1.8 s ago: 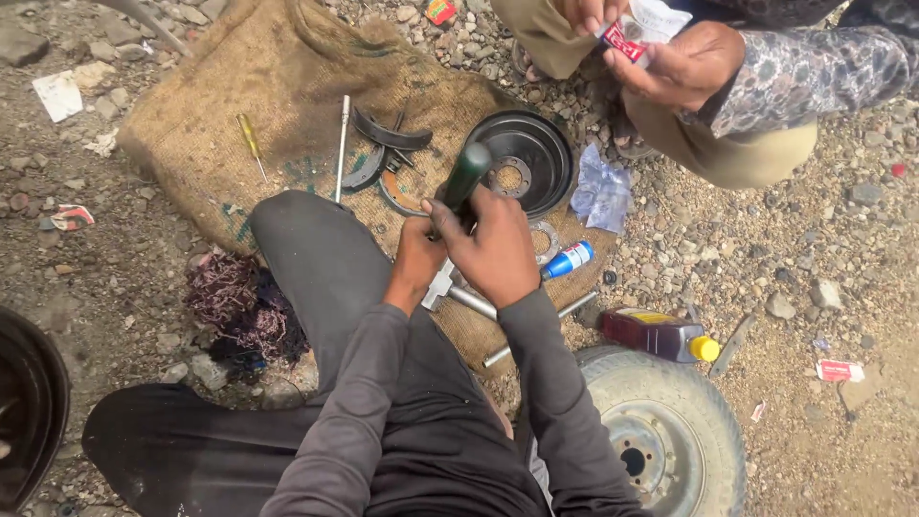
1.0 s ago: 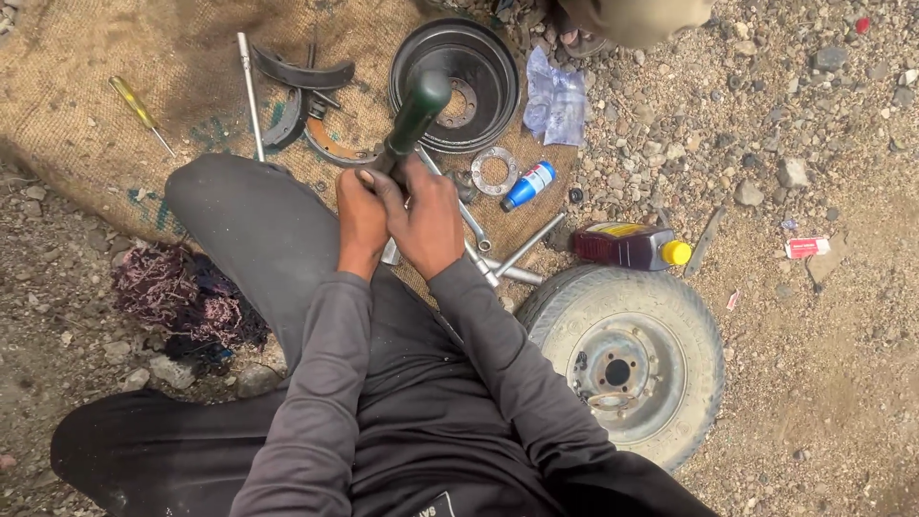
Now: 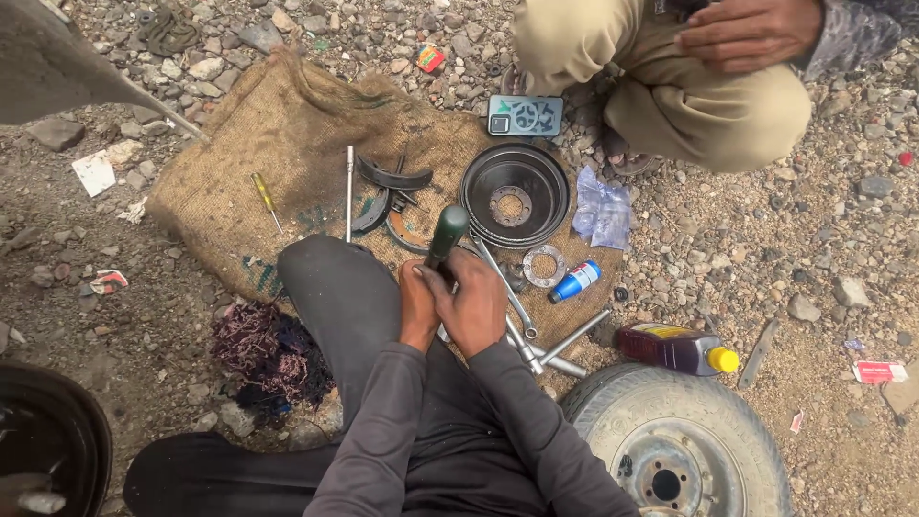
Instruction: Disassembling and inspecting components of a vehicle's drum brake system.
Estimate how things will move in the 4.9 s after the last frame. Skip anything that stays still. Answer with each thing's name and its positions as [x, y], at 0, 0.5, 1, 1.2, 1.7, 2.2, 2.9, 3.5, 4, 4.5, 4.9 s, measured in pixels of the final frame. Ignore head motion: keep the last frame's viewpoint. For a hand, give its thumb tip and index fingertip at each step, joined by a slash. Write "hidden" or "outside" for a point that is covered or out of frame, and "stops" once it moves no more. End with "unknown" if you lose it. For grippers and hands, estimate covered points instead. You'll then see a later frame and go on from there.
large green-handled screwdriver: [444, 241] [461, 250] [464, 252] [475, 230] [475, 221] [452, 236] [465, 229] [446, 225] [453, 224] [459, 223] [464, 223]
small hollow metal cylinder part: [428, 260] [429, 261] [444, 281] [444, 271] [436, 268] [436, 259] [430, 267] [425, 264] [428, 260] [432, 256] [435, 252]
left hand: [435, 263]/[440, 284] [438, 267]/[434, 277] [462, 275]/[458, 260] [459, 273]/[455, 245] [454, 267]/[447, 249] [449, 257]/[447, 242] [443, 256]/[434, 271] [445, 257]/[433, 266] [436, 254]/[436, 250] [447, 251]/[437, 261] [442, 254]/[442, 261]
right hand: [421, 270]/[439, 267] [419, 267]/[443, 277] [440, 267]/[453, 276] [445, 247]/[452, 255] [443, 245]/[452, 249] [433, 250]/[439, 249] [432, 258]/[442, 255] [429, 257]/[431, 245] [432, 277]/[440, 242] [433, 250]/[433, 246] [432, 261]/[442, 243]

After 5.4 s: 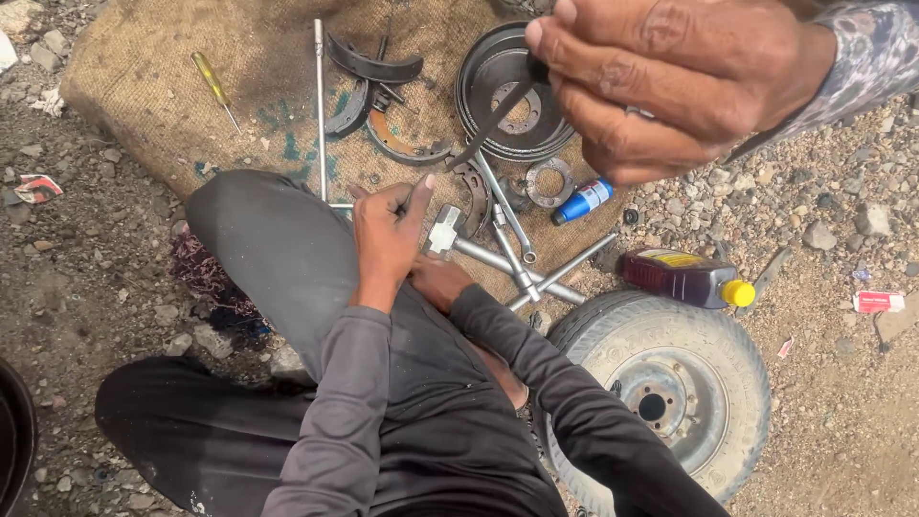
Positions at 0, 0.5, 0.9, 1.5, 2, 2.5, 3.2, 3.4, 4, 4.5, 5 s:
large green-handled screwdriver: [517, 92] [517, 92] [517, 92] [549, 29] [472, 119] [488, 121] [510, 124] [517, 125] [488, 129] [464, 133] [468, 134]
small hollow metal cylinder part: [458, 193] [485, 207] [454, 136] [456, 139] [440, 174] [447, 178] [446, 189] [445, 192] hidden hidden hidden
left hand: [429, 183]/[407, 216] [426, 165]/[417, 172] [450, 179]/[460, 117] [472, 159]/[469, 120] [463, 176]/[461, 172] [456, 172]/[459, 162] [456, 174]/[455, 162] [451, 177]/[449, 169] [436, 166]/[437, 173] [432, 182]/[423, 188] [426, 184]/[421, 188]
right hand: [414, 282]/[399, 270] [495, 218]/[490, 208] [476, 148]/[457, 135] [469, 164]/[492, 120] [466, 185]/[471, 158] [457, 175]/[465, 147] [454, 173]/[462, 150] [455, 178]/[465, 148] [439, 182]/[448, 150] [428, 179]/[437, 155] [424, 189]/[430, 168]

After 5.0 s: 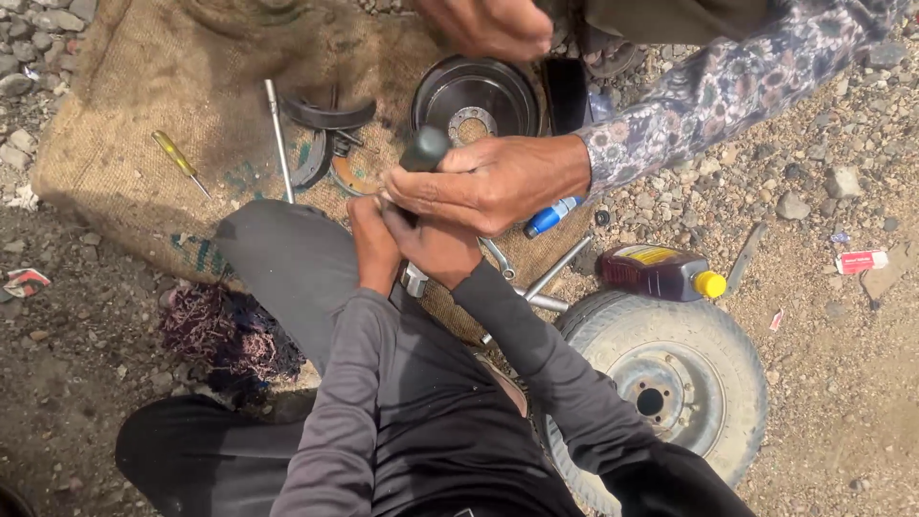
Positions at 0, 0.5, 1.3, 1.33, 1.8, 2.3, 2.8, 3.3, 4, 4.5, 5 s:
large green-handled screwdriver: [419, 158] [431, 158] [413, 150] [416, 151] [423, 142] [398, 112] [399, 119] [437, 108] [448, 140] [458, 147] [452, 131]
small hollow metal cylinder part: hidden hidden hidden hidden hidden hidden hidden [402, 156] [406, 198] [412, 200] [413, 195]
left hand: [394, 207]/[390, 211] [399, 196]/[396, 204] [387, 206]/[380, 198] [387, 206]/[380, 198] [389, 205]/[382, 199] [398, 186]/[396, 209] [395, 180]/[392, 208] [402, 189]/[401, 204] [421, 181]/[419, 183] [432, 184]/[423, 189] [429, 179]/[420, 195]
right hand: [384, 216]/[388, 195] [385, 212]/[393, 187] [381, 210]/[389, 185] [382, 210]/[389, 186] [386, 210]/[392, 184] [385, 229]/[388, 223] [372, 166]/[371, 144] [421, 175]/[417, 138] [411, 199]/[405, 186] [419, 191]/[407, 195] [420, 184]/[407, 171]

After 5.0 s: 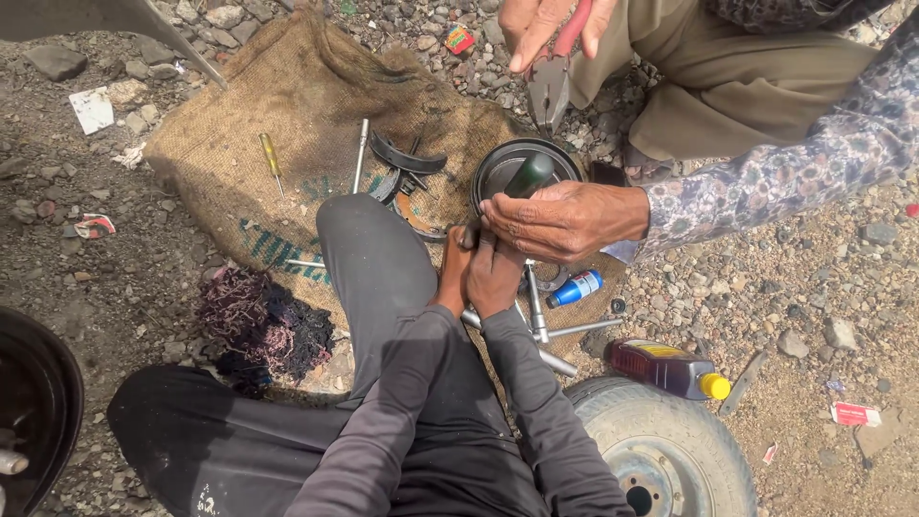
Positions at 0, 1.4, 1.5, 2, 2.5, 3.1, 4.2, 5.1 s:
right hand: [485, 222]/[475, 211] [484, 226]/[489, 203] [483, 226]/[486, 204] [480, 230]/[482, 207] [478, 223]/[480, 201] [482, 220]/[483, 202] [480, 217]/[472, 229] [483, 223]/[477, 221]

